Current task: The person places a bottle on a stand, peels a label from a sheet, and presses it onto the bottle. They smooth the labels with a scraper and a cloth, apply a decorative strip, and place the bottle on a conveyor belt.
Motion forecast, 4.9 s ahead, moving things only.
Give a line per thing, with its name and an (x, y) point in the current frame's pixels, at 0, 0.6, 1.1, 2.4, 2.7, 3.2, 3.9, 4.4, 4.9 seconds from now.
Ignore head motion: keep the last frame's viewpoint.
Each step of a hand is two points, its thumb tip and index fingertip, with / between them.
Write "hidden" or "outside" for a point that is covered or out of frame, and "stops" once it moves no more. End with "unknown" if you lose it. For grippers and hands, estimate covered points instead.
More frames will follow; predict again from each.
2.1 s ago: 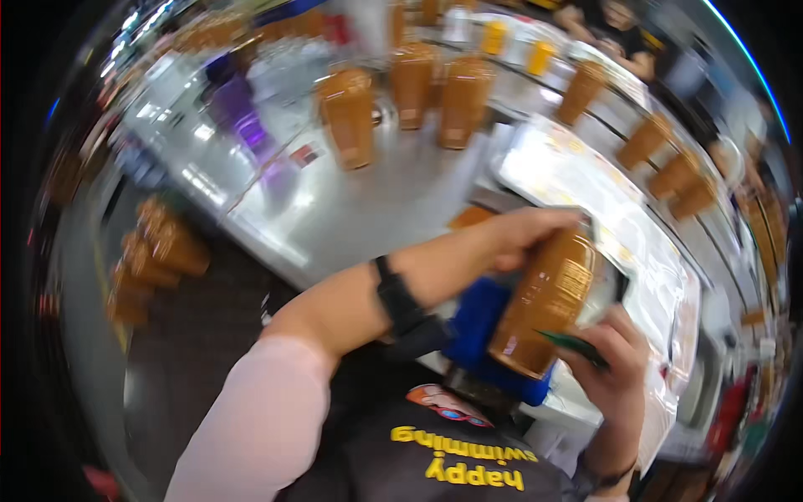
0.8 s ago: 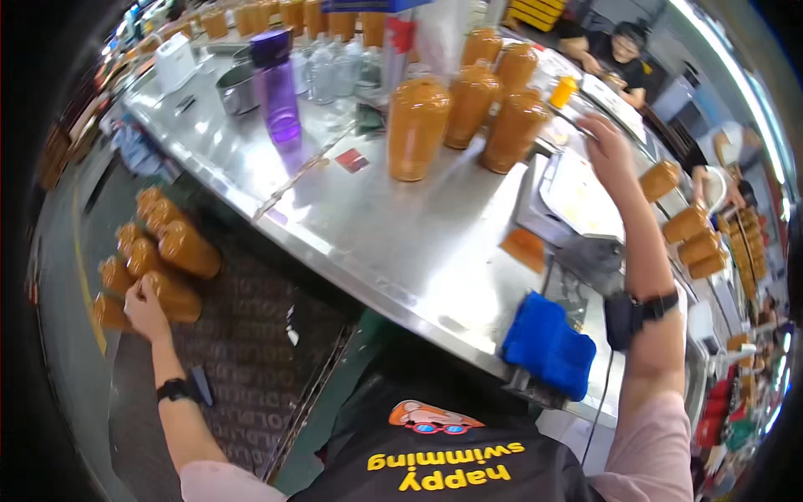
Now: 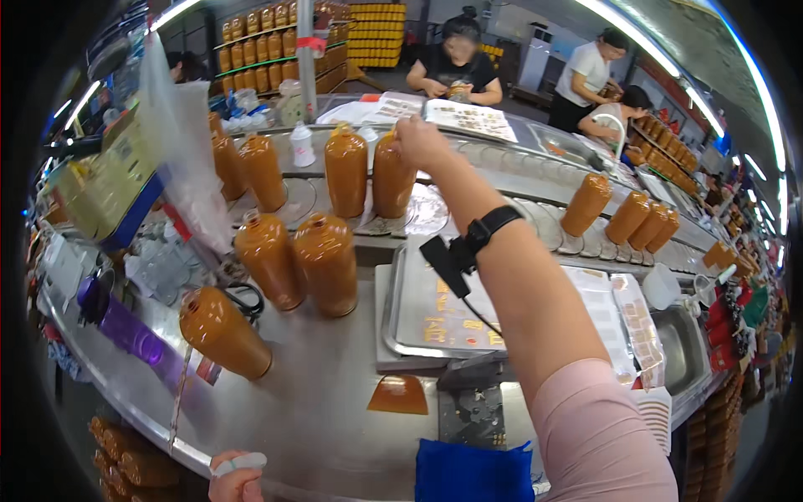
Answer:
brown ceramic bottle: (393, 176) (549, 381) (487, 459) (493, 438) stops
green plastic scraper: hidden (617, 247) (531, 416) (582, 271) (608, 258) (641, 291) (688, 460) (637, 490) (624, 428)
white label backing sheet: hidden hidden (600, 342) (555, 291) (548, 289) (594, 338) (687, 397) (606, 496) hidden
gold character label: hidden hidden hidden hidden (566, 287) (599, 328) (631, 371) (609, 444) (598, 461)
left hand: (252, 476)/(257, 466) (345, 460)/(318, 357) (505, 424)/(495, 402) (498, 426)/(469, 377) (495, 420)/(467, 377) (586, 305)/(585, 269) (635, 366)/(640, 338) (610, 433)/(613, 425) (592, 454)/(598, 446)
right hand: (394, 146)/(395, 133) (573, 249)/(583, 250) (525, 382)/(507, 371) (572, 278)/(574, 273) (587, 262)/(589, 256) (630, 294)/(635, 294) (700, 436)/(704, 430) (653, 478)/(652, 475) (599, 454)/(610, 448)

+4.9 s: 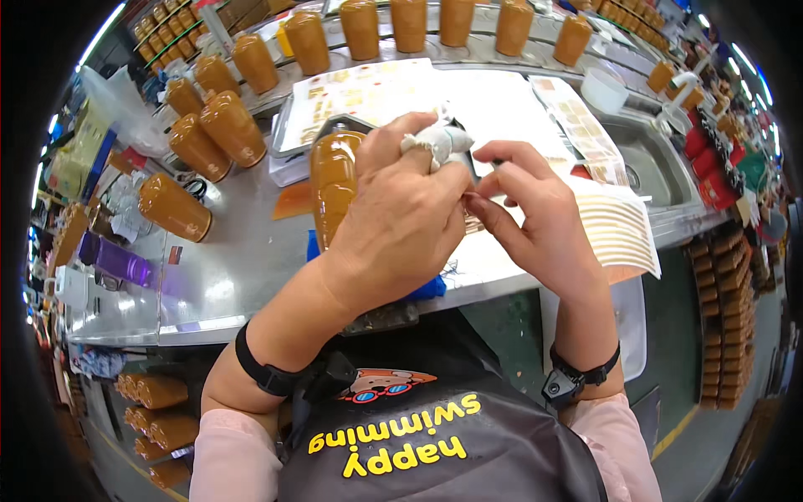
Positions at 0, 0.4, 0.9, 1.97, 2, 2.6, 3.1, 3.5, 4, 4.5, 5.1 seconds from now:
brown ceramic bottle: (336, 188) (347, 202) (357, 213) (344, 205) stops
green plastic scraper: (497, 168) (444, 140) hidden (389, 153) stops
gold character label: (473, 216) (426, 189) (526, 126) (360, 194) stops
left hand: (450, 199)/(457, 188) (389, 185)/(387, 160) (369, 310)/(319, 218) (357, 209)/(314, 166) (356, 208)/(316, 166) (356, 214)/(317, 171) (346, 206)/(316, 165) stops
right hand: (476, 209)/(488, 199) (435, 173)/(442, 164) (526, 116)/(529, 113) (361, 161)/(372, 156) stops

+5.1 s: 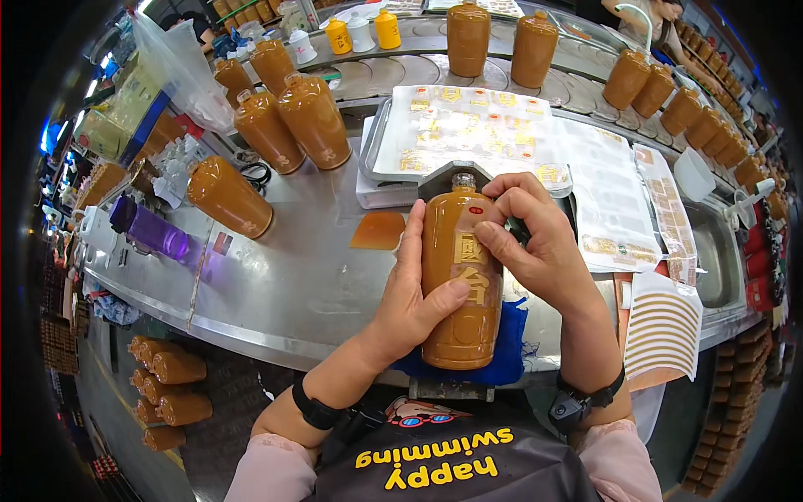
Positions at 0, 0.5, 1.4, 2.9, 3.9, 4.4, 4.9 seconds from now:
green plastic scraper: (517, 230) (518, 231) (519, 268) (547, 264) (541, 297) (552, 279) (523, 241)
left hand: (464, 283)/(421, 205) (463, 282)/(419, 205) (461, 282)/(419, 205) (461, 281)/(422, 206) (458, 280)/(420, 206) (449, 276)/(422, 209) (437, 209)/(446, 192)
right hand: (483, 231)/(496, 225) (484, 230)/(498, 222) (494, 283)/(508, 216) (542, 256)/(531, 230) (524, 317)/(496, 294) (550, 278)/(547, 233) (515, 213)/(504, 199)

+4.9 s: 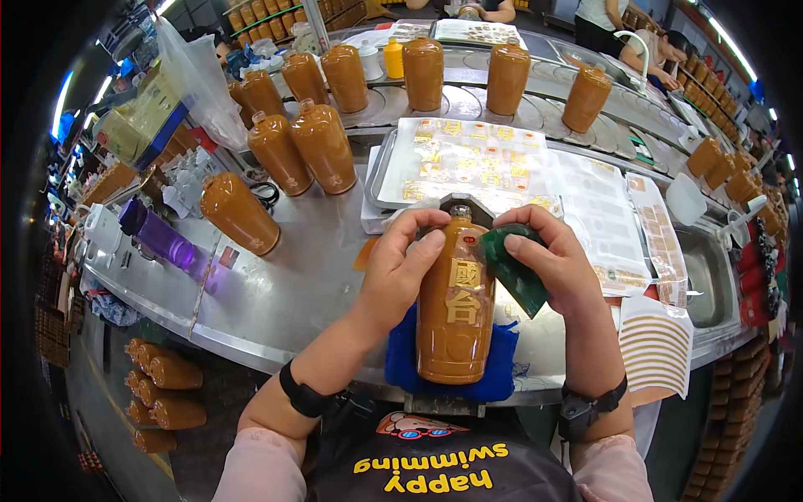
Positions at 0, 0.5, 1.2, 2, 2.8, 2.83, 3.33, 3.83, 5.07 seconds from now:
green plastic scraper: (514, 266) (530, 256) (533, 304) (519, 319) (521, 313) (520, 313) (509, 298) (507, 302) (533, 240)
left hand: (436, 236)/(445, 220) (464, 238)/(455, 235) (457, 296)/(423, 229) (471, 350)/(474, 313) (447, 309)/(421, 253) (446, 314)/(420, 256) (464, 357)/(476, 304) (472, 297)/(477, 243) (461, 259)/(463, 223)
right hand: (507, 241)/(497, 228) (530, 246)/(521, 214) (534, 293)/(533, 261) (510, 309)/(501, 288) (519, 334)/(491, 308) (518, 334)/(491, 308) (512, 328)/(485, 297) (509, 331)/(479, 298) (530, 219)/(534, 205)

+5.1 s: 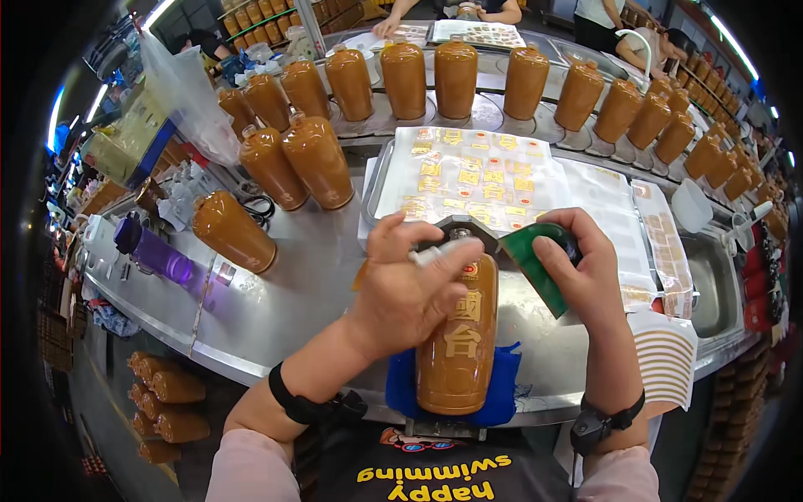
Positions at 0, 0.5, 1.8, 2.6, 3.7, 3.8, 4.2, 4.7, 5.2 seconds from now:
green plastic scraper: (541, 264) (532, 271) (518, 271) (516, 268) (543, 265) (533, 278) (504, 214) (524, 308) (530, 285)
left hand: (465, 288)/(467, 248) (463, 257)/(461, 248) (464, 271)/(465, 250) (458, 262)/(451, 246) (458, 291)/(478, 260) (456, 288)/(473, 256) (425, 284)/(419, 241) (441, 323)/(450, 280) (463, 257)/(459, 244)
right hand: (538, 243)/(542, 226) (528, 251)/(530, 234) (507, 255)/(505, 242) (516, 294)/(484, 264) (538, 270)/(546, 242) (531, 261)/(544, 236) (499, 218)/(505, 204) (521, 291)/(526, 278) (528, 262)/(524, 250)

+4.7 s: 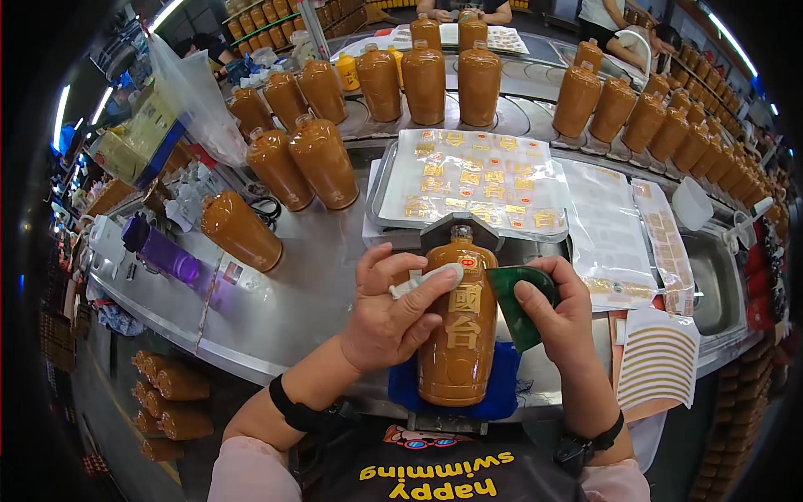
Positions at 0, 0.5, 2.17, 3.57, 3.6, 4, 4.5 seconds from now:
green plastic scraper: (522, 302) (528, 280) (529, 266) (509, 262) (509, 262) hidden hidden
left hand: (442, 316)/(450, 275) (463, 253)/(459, 241) (456, 265)/(458, 244) (462, 258)/(450, 243) (460, 258)/(449, 243) (460, 255)/(455, 243) (459, 250)/(459, 242)
right hand: (519, 285)/(524, 273) (525, 257)/(522, 246) (518, 249)/(510, 250) (509, 294)/(485, 263) stops

